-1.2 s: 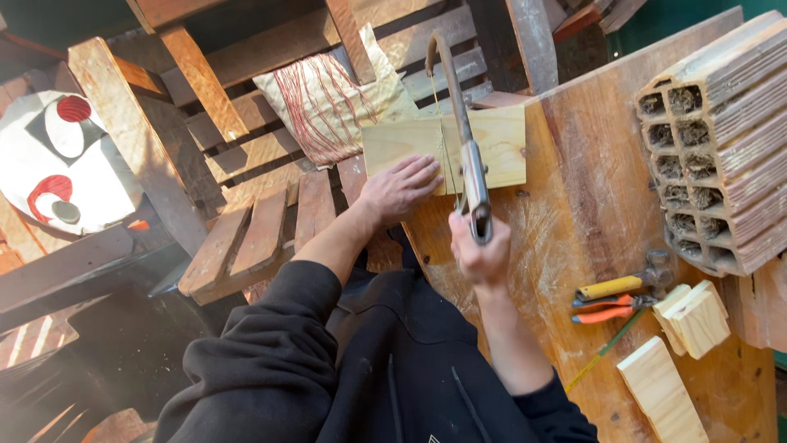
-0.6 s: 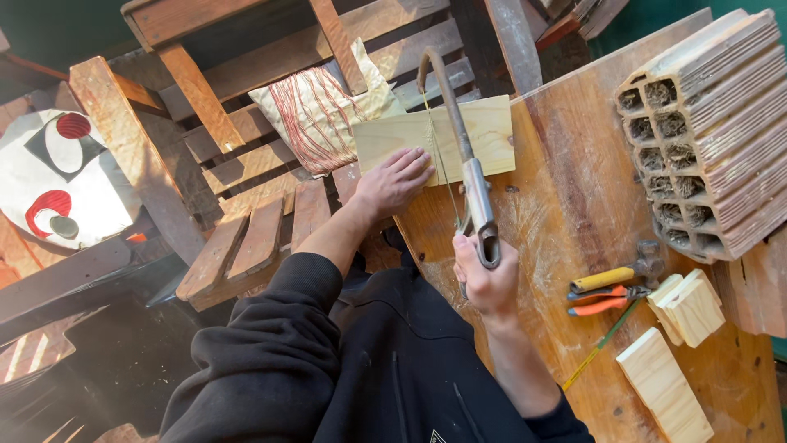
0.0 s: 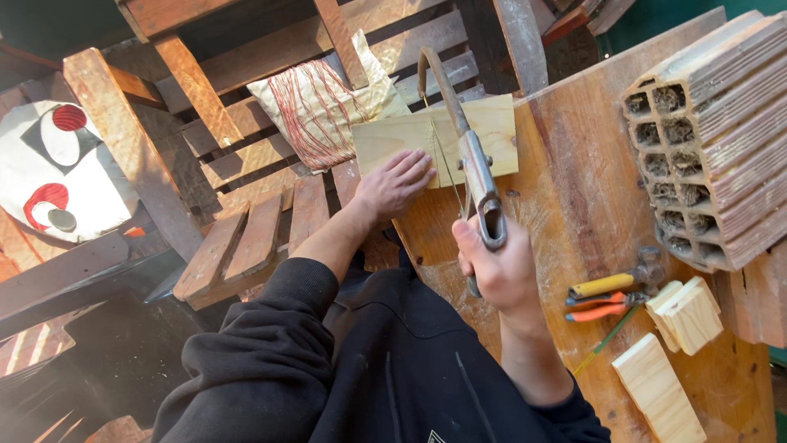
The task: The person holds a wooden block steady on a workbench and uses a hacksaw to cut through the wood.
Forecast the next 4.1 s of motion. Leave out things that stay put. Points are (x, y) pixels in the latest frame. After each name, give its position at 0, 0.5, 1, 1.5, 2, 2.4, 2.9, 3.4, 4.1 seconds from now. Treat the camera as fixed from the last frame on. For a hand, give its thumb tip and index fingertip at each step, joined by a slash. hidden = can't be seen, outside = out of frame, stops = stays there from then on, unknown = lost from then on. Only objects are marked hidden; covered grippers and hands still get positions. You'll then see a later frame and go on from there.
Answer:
metal hacksaw: (467, 145) (463, 109) (467, 132) (451, 126) (442, 193) (442, 215) (440, 218) (419, 187) (416, 140)
pale wooden board with saw cut: (435, 145) (434, 132) (439, 145) (440, 146) (418, 170) (419, 182) (424, 185) (413, 168) (411, 162)
left hand: (426, 193)/(435, 177) (419, 187)/(436, 172) (425, 190)/(436, 175) (429, 193)/(437, 176) (410, 215)/(416, 197) (399, 182)/(389, 146) (409, 180)/(402, 143) (396, 168)/(390, 129) (405, 166)/(387, 133)
right hand: (460, 224)/(461, 261) (453, 187)/(460, 230) (452, 197)/(457, 232) (446, 194)/(450, 225) (440, 261)/(439, 292) (429, 287)/(429, 310) (421, 291)/(418, 322) (408, 278)/(409, 302) (407, 213)/(412, 242)

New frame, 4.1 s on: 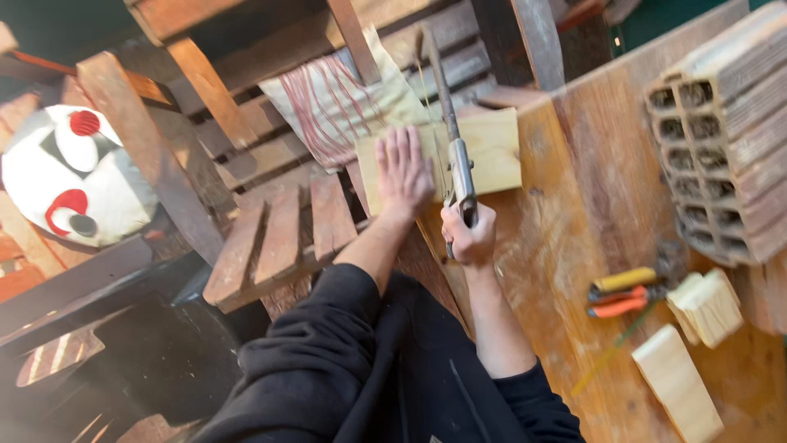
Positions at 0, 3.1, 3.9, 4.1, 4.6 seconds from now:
metal hacksaw: (454, 141) hidden (675, 343) (615, 328) (558, 296)
pale wooden board with saw cut: (439, 159) (458, 197) (518, 203) (529, 198) (557, 225)
left hand: (433, 163)/(414, 131) (428, 168)/(405, 127) (454, 194)/(449, 174) (465, 189)/(454, 173) (523, 180)/(510, 176)
right hand: (446, 214)/(451, 243) outside/(739, 83) (596, 398)/(591, 406) (562, 387)/(557, 401) (511, 358)/(518, 361)

